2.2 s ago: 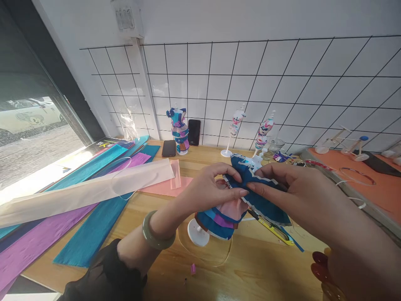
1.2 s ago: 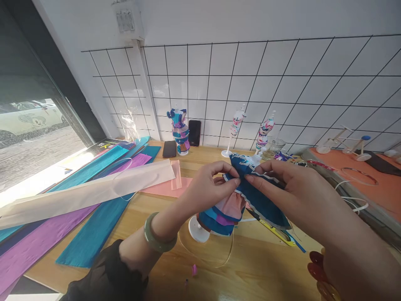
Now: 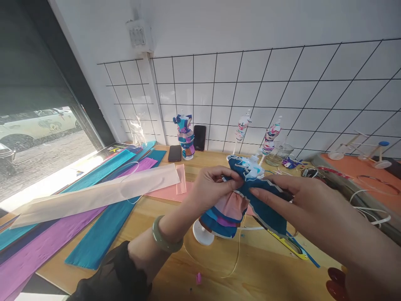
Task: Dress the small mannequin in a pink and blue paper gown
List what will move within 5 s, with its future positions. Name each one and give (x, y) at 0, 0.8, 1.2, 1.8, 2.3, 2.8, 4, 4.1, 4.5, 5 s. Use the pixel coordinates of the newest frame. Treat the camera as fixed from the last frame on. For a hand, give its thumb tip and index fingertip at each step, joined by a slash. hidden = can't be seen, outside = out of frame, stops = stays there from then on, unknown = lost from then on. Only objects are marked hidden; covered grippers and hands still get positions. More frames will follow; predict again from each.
small mannequin in pink and blue tiered paper skirt: (227, 212) (230, 215) (232, 213) (236, 213) (234, 215) stops
dark blue paper piece with white edge: (262, 199) (263, 196) (262, 197) (257, 191) (257, 192) (260, 196) (260, 197) (261, 197) (259, 198) (257, 195)
left hand: (249, 186)/(239, 183) (248, 186)/(250, 179) (248, 189)/(248, 183) (244, 188)/(238, 179) (254, 192)/(235, 183) (248, 192)/(234, 183) (249, 194)/(237, 184) (253, 197)/(236, 185) (250, 194)/(234, 183) (247, 192)/(236, 178)
right hand: (252, 188)/(259, 203) (257, 185)/(261, 196) (254, 186)/(270, 207) (252, 181)/(262, 185) (254, 184)/(269, 193) (252, 184)/(263, 194) (258, 188)/(262, 201) (258, 188)/(263, 203) (255, 188)/(258, 203) (257, 193)/(257, 201)

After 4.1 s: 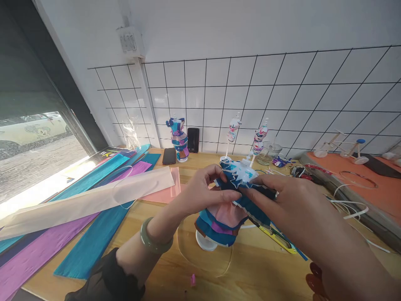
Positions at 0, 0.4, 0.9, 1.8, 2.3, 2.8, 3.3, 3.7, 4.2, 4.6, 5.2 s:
small mannequin in pink and blue tiered paper skirt: (223, 217) (222, 216) (221, 215) (224, 217) (224, 217) (227, 218) (228, 216) (228, 217) (228, 220) (222, 213) (223, 205)
dark blue paper piece with white edge: (249, 196) (248, 197) (245, 194) (243, 191) (242, 192) (242, 190) (243, 189) (242, 188) (243, 192) (242, 189) (232, 180)
left hand: (241, 196)/(226, 185) (239, 193)/(224, 183) (236, 192)/(226, 178) (238, 195)/(224, 182) (243, 192)/(233, 177) (241, 194)/(234, 177) (239, 192)/(233, 182) (240, 191)/(233, 182) (239, 194)/(232, 184) (234, 188)/(230, 174) (229, 180)/(222, 165)
right hand: (246, 187)/(251, 201) (243, 187)/(246, 202) (245, 192)/(246, 200) (245, 188)/(247, 188) (247, 188)/(244, 186) (246, 186)/(242, 184) (245, 185)/(242, 185) (246, 185)/(245, 185) (245, 188)/(243, 187) (245, 190)/(237, 171) (240, 186)/(244, 195)

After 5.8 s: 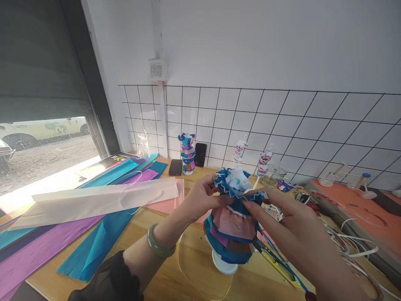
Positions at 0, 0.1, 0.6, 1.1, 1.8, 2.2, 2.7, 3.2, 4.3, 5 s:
dark blue paper piece with white edge: (239, 197) (238, 198) (240, 197) (241, 196) (238, 196) (237, 197) (236, 198) (228, 196) (228, 199) (229, 201)
left hand: (237, 201)/(232, 188) (238, 204)/(232, 189) (238, 202)/(235, 189) (241, 205)/(238, 191) (238, 201)/(232, 188) (238, 204)/(234, 189) (239, 206)/(235, 192) (231, 205)/(228, 192) stops
right hand: (248, 201)/(244, 202) (247, 201)/(243, 203) (246, 199)/(246, 206) (248, 199)/(247, 204) (247, 204)/(244, 211) (243, 202)/(245, 220) (242, 204)/(242, 218) (235, 201)/(236, 214) (236, 205)/(241, 221) (241, 205)/(243, 222)

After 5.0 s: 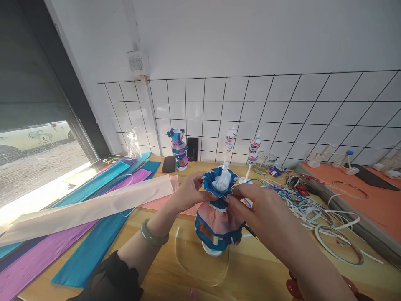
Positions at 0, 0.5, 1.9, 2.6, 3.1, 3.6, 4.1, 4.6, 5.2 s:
small mannequin in pink and blue tiered paper skirt: (218, 220) (216, 218) (216, 217) (216, 218) (217, 217) (217, 217) (216, 225) (215, 214) (217, 206)
dark blue paper piece with white edge: (219, 192) (215, 187) (212, 186) (212, 187) (211, 188) (211, 187) (213, 187) (214, 179) (220, 173)
left hand: (221, 199)/(217, 185) (221, 198)/(217, 181) (213, 194)/(213, 178) (213, 195)/(214, 178) (213, 197)/(212, 180) (213, 194)/(212, 180) (213, 194)/(219, 182) (217, 184)/(215, 175) (221, 185)/(217, 176)
right hand: (230, 194)/(233, 210) (226, 195)/(220, 202) (225, 195)/(219, 202) (223, 194)/(220, 202) (223, 194)/(223, 205) (223, 192)/(222, 202) (216, 191)/(232, 197) (228, 182)/(224, 193) (216, 186)/(215, 187)

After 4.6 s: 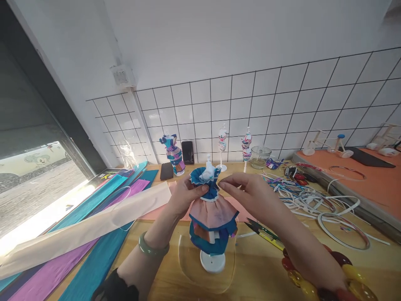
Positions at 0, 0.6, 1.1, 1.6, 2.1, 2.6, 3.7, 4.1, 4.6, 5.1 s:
small mannequin in pink and blue tiered paper skirt: (212, 217) (213, 209) (219, 203) (222, 212) (220, 213) (216, 210) (214, 207) (208, 211) (207, 212) (203, 215)
dark blue paper piece with white edge: (207, 182) (213, 175) (219, 175) (221, 174) (218, 175) (220, 178) (216, 179) (214, 178) (213, 179) (208, 182)
left hand: (209, 186)/(208, 177) (215, 187)/(211, 178) (213, 190)/(219, 184) (210, 179)/(212, 180) (217, 185)/(215, 182) (214, 186)/(215, 180) (210, 185)/(215, 180) (211, 187)/(215, 183) stops
right hand: (221, 183)/(219, 194) (209, 189)/(209, 189) (215, 183)/(219, 184) (222, 179)/(224, 186) (218, 178)/(225, 186) (218, 186)/(218, 185) (215, 191)/(219, 193) (212, 188)/(214, 191) (211, 189)/(213, 190) (214, 191)/(219, 194)

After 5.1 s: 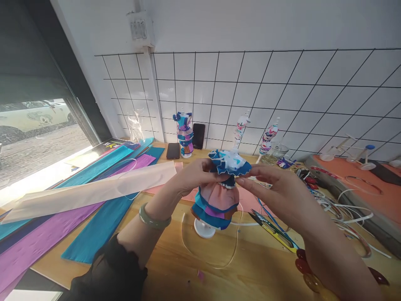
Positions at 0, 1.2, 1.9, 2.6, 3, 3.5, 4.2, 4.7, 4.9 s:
small mannequin in pink and blue tiered paper skirt: (217, 199) (222, 203) (222, 203) (224, 204) (226, 212) (228, 215) (224, 204) (227, 208) (227, 208)
dark blue paper piece with white edge: (229, 167) (231, 168) (230, 167) (231, 168) (238, 172) (240, 176) (233, 167) (235, 171) (235, 171)
left hand: (231, 178)/(233, 171) (237, 181)/(236, 171) (242, 182)/(241, 175) (246, 186)/(243, 178) (250, 192)/(248, 183) (257, 197)/(251, 183) (244, 182)/(242, 171) (250, 191)/(246, 181) (251, 189)/(246, 179)
right hand: (236, 178)/(238, 181) (252, 175)/(251, 174) (243, 175)/(241, 175) (244, 172)/(243, 165) (245, 175)/(240, 167) (248, 174)/(247, 176) (246, 171)/(245, 159) (248, 173)/(246, 172) (247, 172)/(245, 172)

